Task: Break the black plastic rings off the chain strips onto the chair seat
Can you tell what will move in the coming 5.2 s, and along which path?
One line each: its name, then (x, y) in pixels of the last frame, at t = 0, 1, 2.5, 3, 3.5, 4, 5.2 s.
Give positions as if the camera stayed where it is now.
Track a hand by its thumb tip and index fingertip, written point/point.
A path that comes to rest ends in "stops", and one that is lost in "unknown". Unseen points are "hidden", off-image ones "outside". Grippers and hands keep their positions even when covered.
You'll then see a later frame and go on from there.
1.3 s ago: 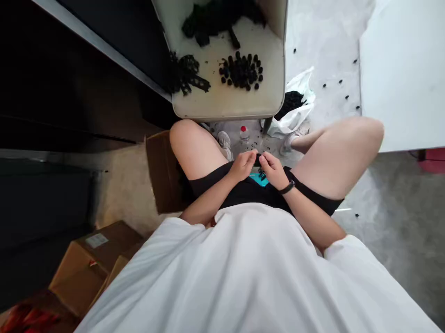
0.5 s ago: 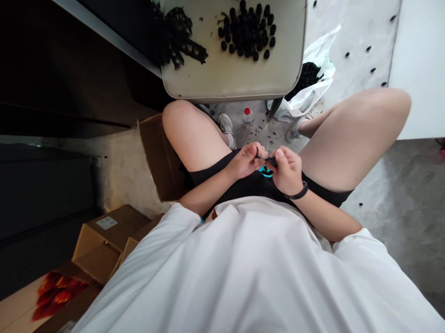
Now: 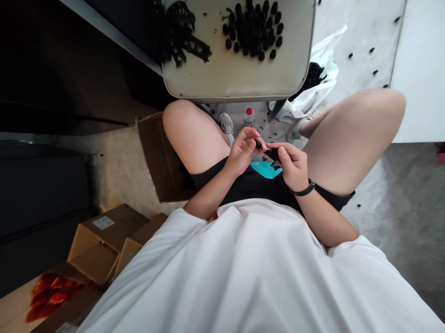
short black plastic chain strip: (273, 154) outside (175, 70) stops
small black plastic ring: (259, 145) hidden (264, 151) (264, 154) (269, 144) (261, 152) (257, 158)
left hand: (253, 134)/(258, 136) (244, 127)/(249, 132) (280, 169)/(261, 156) (264, 161)/(259, 164) (263, 147)/(263, 141) (262, 164)/(267, 145) (242, 147)/(248, 157)

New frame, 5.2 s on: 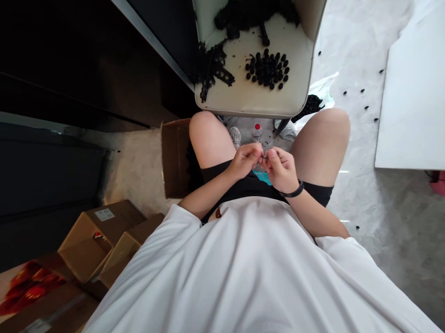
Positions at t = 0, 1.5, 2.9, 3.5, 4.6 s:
small black plastic ring: (264, 155) (243, 120) (253, 102) (261, 105) (251, 121)
left hand: (254, 145)/(256, 157) (246, 129)/(239, 118) (256, 111)/(257, 92) (259, 115)/(264, 101) (253, 126)/(256, 122)
right hand: (276, 150)/(275, 166) (271, 140)/(266, 145) (257, 95)/(252, 108) (269, 102)/(261, 107) (295, 97)/(291, 104)

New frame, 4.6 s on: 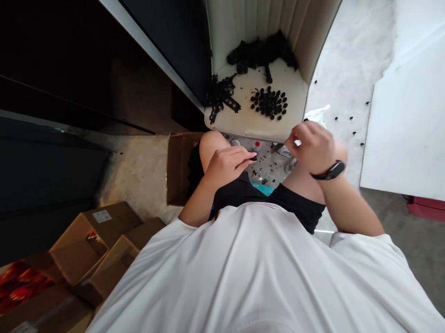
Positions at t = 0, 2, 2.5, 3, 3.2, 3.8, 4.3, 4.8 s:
small black plastic ring: (254, 157) (264, 105) (277, 94) hidden hidden hidden hidden hidden
left hand: (256, 162)/(258, 158) (264, 109)/(267, 105) (274, 97)/(280, 91) (253, 69)/(256, 62) (269, 79)/(278, 64) (286, 102)/(289, 74) (283, 83)/(281, 64) (251, 61)/(252, 73)

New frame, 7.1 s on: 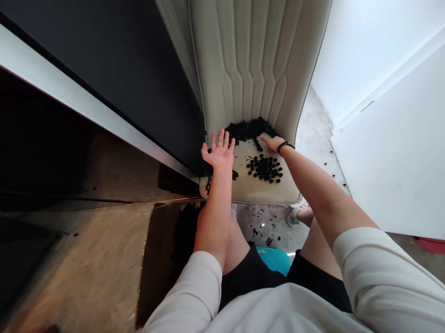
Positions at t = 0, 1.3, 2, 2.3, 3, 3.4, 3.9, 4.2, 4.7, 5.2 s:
long black plastic chain strip with rings: (256, 142) (323, 39) (307, 149) (303, 168) (319, 173) (320, 172) (302, 176) (299, 177) (286, 170) (286, 169)
left hand: (205, 142)/(212, 132) (217, 140)/(226, 132) (265, 138)/(284, 151) (296, 171)/(292, 186) (311, 190)/(296, 196) (312, 193)/(295, 199) (287, 170)/(297, 182) (281, 165)/(298, 175) (269, 155)/(286, 159) (276, 165)/(279, 155)
right hand: (260, 138)/(268, 146) (350, 10)/outside (330, 116)/(317, 122) (327, 129)/(319, 146) (345, 133)/(346, 152) (345, 135)/(345, 153) (321, 143)/(311, 157) (322, 149)/(302, 159) (328, 156)/(299, 155) (289, 162)/(292, 164)

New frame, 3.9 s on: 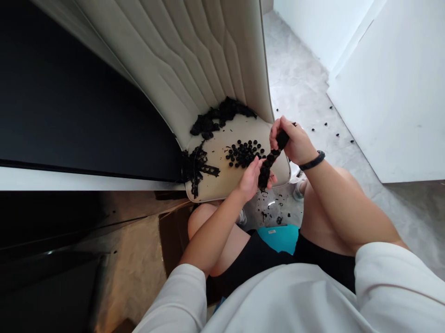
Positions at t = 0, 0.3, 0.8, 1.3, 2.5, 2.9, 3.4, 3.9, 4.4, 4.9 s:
long black plastic chain strip with rings: (273, 157) (269, 161) (255, 155) (254, 154) (255, 145) (252, 146) (250, 152) (256, 154) (259, 157) (257, 160)
left hand: (259, 153)/(277, 163) (251, 150)/(275, 155) (231, 144)/(255, 141) (244, 152)/(249, 138) (253, 153)/(244, 154) (254, 155)/(240, 150) (236, 143)/(238, 149) (240, 147)/(244, 150) (251, 158)/(250, 155) (261, 172)/(255, 156)
right hand: (281, 111)/(279, 132) (280, 120)/(268, 137) (285, 129)/(259, 135) (254, 146)/(261, 146) (254, 150)/(262, 137) (255, 150)/(260, 143) (256, 144)/(255, 146) (265, 137)/(268, 145) (258, 160)/(271, 153) (257, 166)/(254, 154)

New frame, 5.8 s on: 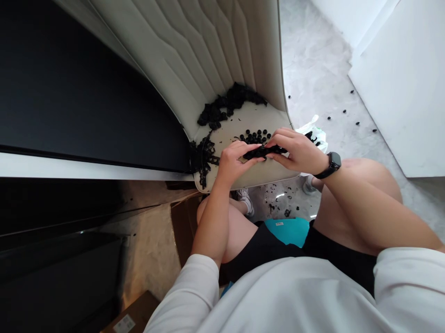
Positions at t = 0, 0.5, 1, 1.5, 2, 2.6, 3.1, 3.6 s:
right hand: (267, 158)/(265, 152) (270, 153)/(261, 143) (270, 154)/(267, 149) (267, 157)/(262, 147) (266, 159)/(267, 147) (265, 158)/(258, 149) (264, 159)/(261, 154) (265, 156)/(262, 144)

